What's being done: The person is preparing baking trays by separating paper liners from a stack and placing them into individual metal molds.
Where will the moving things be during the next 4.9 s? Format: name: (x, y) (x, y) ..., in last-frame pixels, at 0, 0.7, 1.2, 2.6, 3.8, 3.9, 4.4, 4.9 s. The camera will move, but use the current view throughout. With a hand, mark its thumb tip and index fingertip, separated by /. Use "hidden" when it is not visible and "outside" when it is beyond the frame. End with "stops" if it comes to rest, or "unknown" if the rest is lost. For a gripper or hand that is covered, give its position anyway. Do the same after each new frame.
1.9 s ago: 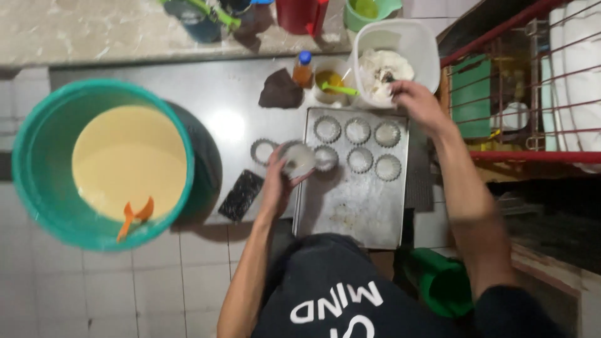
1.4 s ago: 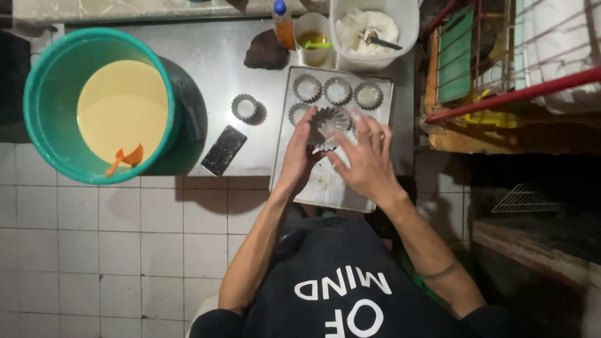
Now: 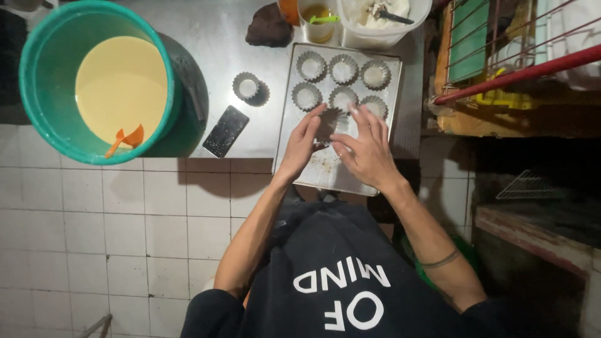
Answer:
fluted metal mold: (332, 127) (299, 126) stops
fluted metal mold: (246, 86) (246, 86) (250, 96) (279, 74) (311, 108) (322, 113) (334, 167) (330, 132)
left hand: (316, 115)/(323, 104) (258, 104)/(257, 102) (239, 94)/(234, 89) (257, 54)/(278, 46) (298, 90)/(316, 81) (307, 96)/(323, 88) (323, 145)/(323, 149) (288, 141)/(283, 137)
right hand: (334, 146)/(336, 134) (319, 143)/(335, 139) (349, 115)/(359, 104) (302, 66)/(298, 51) (310, 125)/(316, 112) (323, 132)/(327, 116) (349, 168)/(356, 151) (347, 150)/(357, 144)

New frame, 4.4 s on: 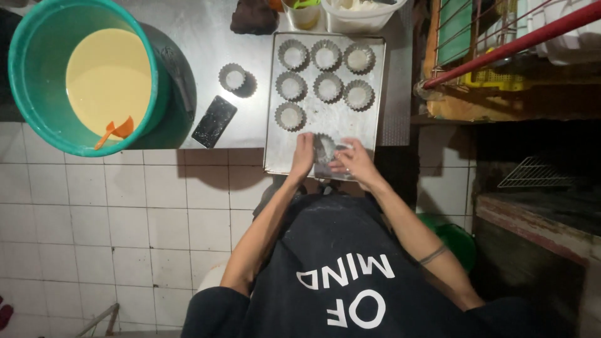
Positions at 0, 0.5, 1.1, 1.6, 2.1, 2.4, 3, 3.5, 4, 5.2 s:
fluted metal mold: (323, 150) (319, 114) stops
fluted metal mold: (233, 77) (233, 77) (233, 77) (229, 76) (213, 68) (265, 70) (334, 121) (333, 127) (350, 141) (347, 124)
fluted metal mold: hidden hidden hidden hidden hidden (232, 80) (232, 80) (232, 80) (232, 80) (214, 79)
left hand: (311, 129)/(313, 133) (277, 126)/(272, 121) (218, 81)/(208, 73) (219, 78)/(216, 74) (198, 69)/(197, 69) (248, 63)/(258, 50) (320, 107)/(331, 92) (319, 115)/(329, 104) (305, 119)/(307, 117) (207, 79)/(211, 71)
right hand: (337, 151)/(345, 134) (338, 134)/(349, 128) (349, 60)/(349, 60) outside/(355, 7) outside (317, 70)/(299, 56) (360, 127)/(344, 121) (361, 140)/(346, 131) (355, 150)/(363, 145) (361, 4)/(353, 5)

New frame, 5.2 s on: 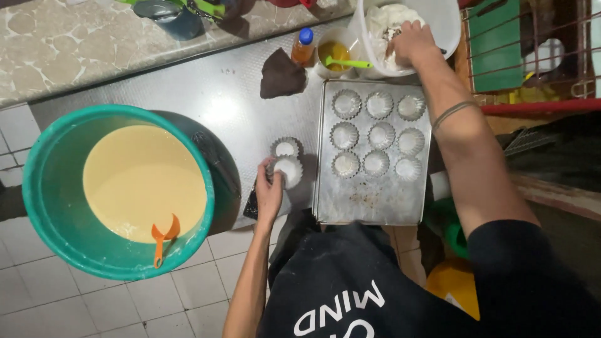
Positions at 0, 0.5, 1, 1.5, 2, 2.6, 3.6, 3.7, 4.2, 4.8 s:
fluted metal mold: (285, 171) (361, 183) (463, 193) (478, 212) (453, 204) (345, 200) stops
fluted metal mold: (286, 148) (286, 148) (286, 148) (286, 148) (286, 148) (286, 148) (287, 153) (286, 154) (327, 158) (438, 184)
left hand: (278, 173)/(273, 159) (345, 176)/(346, 158) (427, 181)/(429, 156) (453, 196)/(452, 172) (419, 187)/(423, 166) (335, 186)/(331, 188) (273, 154)/(271, 154) (273, 157)/(271, 156) (320, 163)/(311, 139) (413, 180)/(416, 161)
right hand: (400, 54)/(386, 53) (416, 59)/(403, 57) (477, 225)/(465, 201) (486, 226)/(475, 209) (467, 224)/(448, 197) (364, 204)/(364, 186) (407, 58)/(390, 53) (404, 59)/(392, 57) (403, 118)/(391, 107) (455, 215)/(439, 197)

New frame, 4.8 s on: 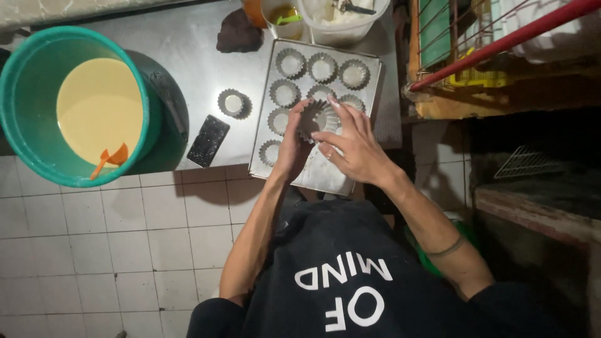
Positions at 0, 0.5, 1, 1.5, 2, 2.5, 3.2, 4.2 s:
fluted metal mold: (319, 120) (335, 140) (311, 167) (310, 159) stops
fluted metal mold: (232, 102) (232, 102) (232, 102) (232, 102) (232, 102) (229, 109) (292, 102) (323, 134)
left hand: (299, 114)/(309, 100) (315, 126)/(327, 117) (299, 155)/(298, 154) (281, 170)/(280, 168) (231, 117)/(229, 108) (219, 102)/(221, 104) (267, 95)/(279, 85) (304, 128)/(311, 111)
right hand: (320, 143)/(318, 132) (334, 162)/(334, 148) (338, 171)/(339, 155) (312, 183)/(312, 184) (299, 96)/(305, 105) (351, 22)/(342, 24) (285, 119)/(287, 101) (322, 155)/(327, 138)

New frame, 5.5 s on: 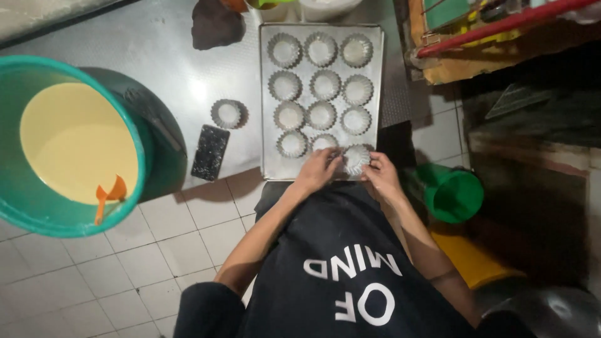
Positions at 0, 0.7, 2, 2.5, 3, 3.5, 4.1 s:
left hand: (340, 157)/(337, 151) (322, 174)/(317, 164) (172, 138)/(187, 128) outside outside outside outside
right hand: (362, 166)/(369, 151) (369, 167)/(370, 153) (330, 21)/outside (312, 89)/(319, 84) (323, 135)/(327, 124) (312, 135)/(318, 126) (261, 112)/(272, 107)

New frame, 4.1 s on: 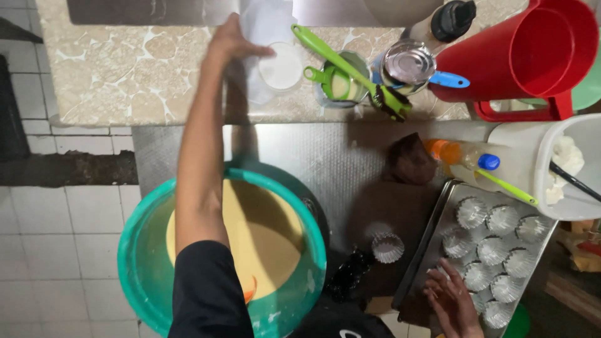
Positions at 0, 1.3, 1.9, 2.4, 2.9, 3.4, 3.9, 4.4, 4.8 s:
stack of white paper liners with round disc: (274, 61) (355, 186) (344, 187) stops
translucent white paper liner: hidden (261, 88) (261, 88) (261, 78) (344, 271) outside outside (458, 335) (450, 316)
translucent white paper liner: hidden hidden hidden hidden hidden outside outside outside (393, 307)
left hand: (272, 55)/(245, 30) (350, 188)/(346, 158) (321, 154)/(306, 150) (238, 70)/(231, 58) (353, 249)/(343, 239) outside outside (437, 330)/(443, 312) (418, 313)/(436, 300)
right hand: (448, 279)/(443, 263) (444, 303)/(436, 275) (440, 298)/(432, 273) (437, 295)/(430, 274) (454, 283)/(451, 267) outside/(489, 319) (477, 336)/(479, 313) (462, 311)/(469, 290) (458, 326)/(454, 312)

